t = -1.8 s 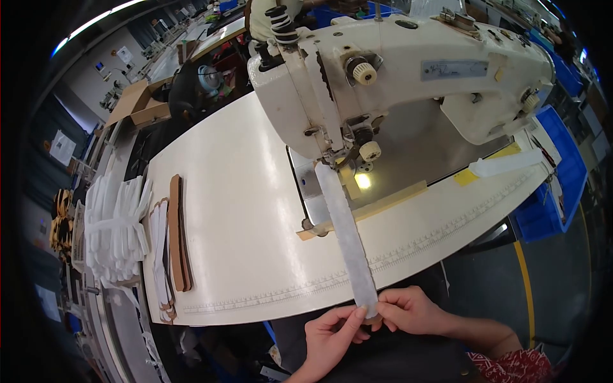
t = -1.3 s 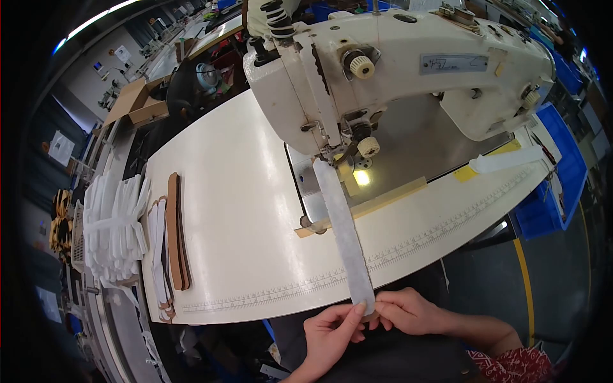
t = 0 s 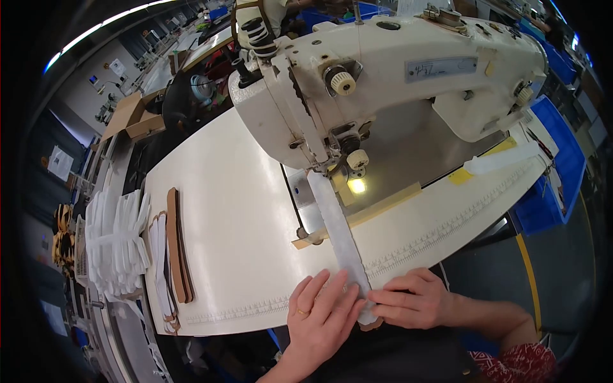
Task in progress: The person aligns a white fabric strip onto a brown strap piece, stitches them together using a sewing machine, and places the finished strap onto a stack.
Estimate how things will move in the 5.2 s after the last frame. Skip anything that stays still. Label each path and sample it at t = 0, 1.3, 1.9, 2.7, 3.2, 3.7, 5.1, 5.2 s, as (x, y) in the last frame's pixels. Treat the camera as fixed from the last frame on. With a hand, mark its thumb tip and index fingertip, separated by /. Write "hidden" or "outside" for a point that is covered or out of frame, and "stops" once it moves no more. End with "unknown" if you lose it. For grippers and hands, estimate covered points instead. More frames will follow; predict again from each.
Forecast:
brown strap with white fabric lining: (344, 247) (334, 214) (325, 192) (321, 190) (283, 188) (250, 187) (342, 246) (343, 246)
left hand: (354, 302)/(351, 286) (344, 229)/(327, 205) (337, 224)/(327, 196) (327, 221)/(329, 206) (312, 204)/(318, 189) (282, 200)/(286, 181) (330, 215)/(321, 189) (330, 214)/(321, 188)
right hand: (386, 311)/(377, 306) (380, 282)/(365, 275) (365, 244)/(349, 236) (359, 216)/(340, 206) (360, 218)/(340, 209) (358, 214)/(336, 202) (357, 203)/(333, 190) (357, 203)/(333, 189)

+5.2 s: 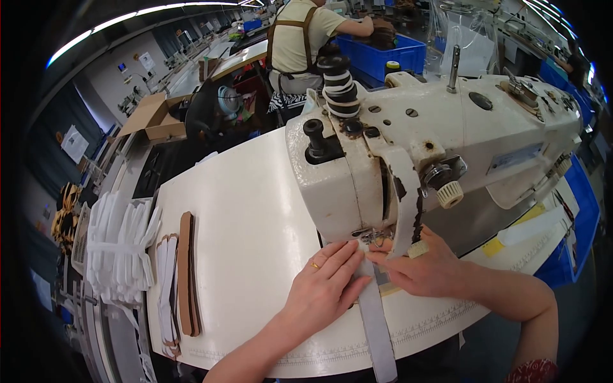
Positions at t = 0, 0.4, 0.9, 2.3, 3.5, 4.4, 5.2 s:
brown strap with white fabric lining: (373, 314) (372, 310) (371, 288) (356, 248) (152, 228) (168, 288) (168, 288)
plain brown strap piece: (185, 275) (185, 275) (185, 275) (185, 275) (185, 275) (189, 274) (318, 296)
left hand: (364, 280)/(359, 253) (369, 292)/(362, 256) (366, 286)/(362, 254) (355, 276)/(361, 264) (148, 224)/(142, 206) (183, 338)/(185, 331) (330, 363)/(336, 347)
right hand: (392, 270)/(371, 256) (392, 276)/(372, 266) (390, 280)/(372, 267) (392, 279)/(372, 268) (394, 270)/(372, 271) (393, 270)/(373, 270) (361, 367)/(341, 348)

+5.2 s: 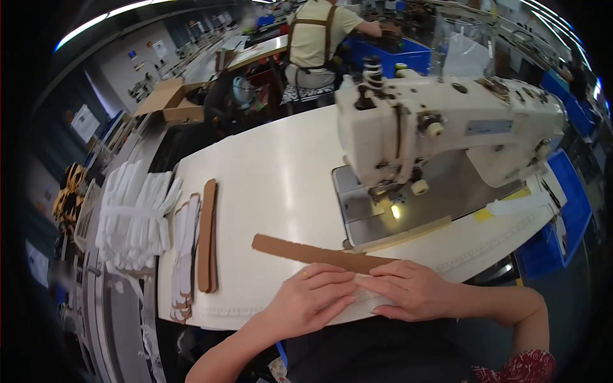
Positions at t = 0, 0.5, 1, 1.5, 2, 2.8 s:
plain brown strap piece: (330, 258) (376, 270) stops
left hand: (348, 303)/(355, 283) (396, 305)/(403, 274) (517, 289)/(506, 220) unknown
right hand: (375, 309)/(360, 283) (501, 214)/(503, 189) (503, 218)/(499, 192) (502, 211)/(498, 190) (505, 207)/(504, 193) (509, 206)/(509, 195)

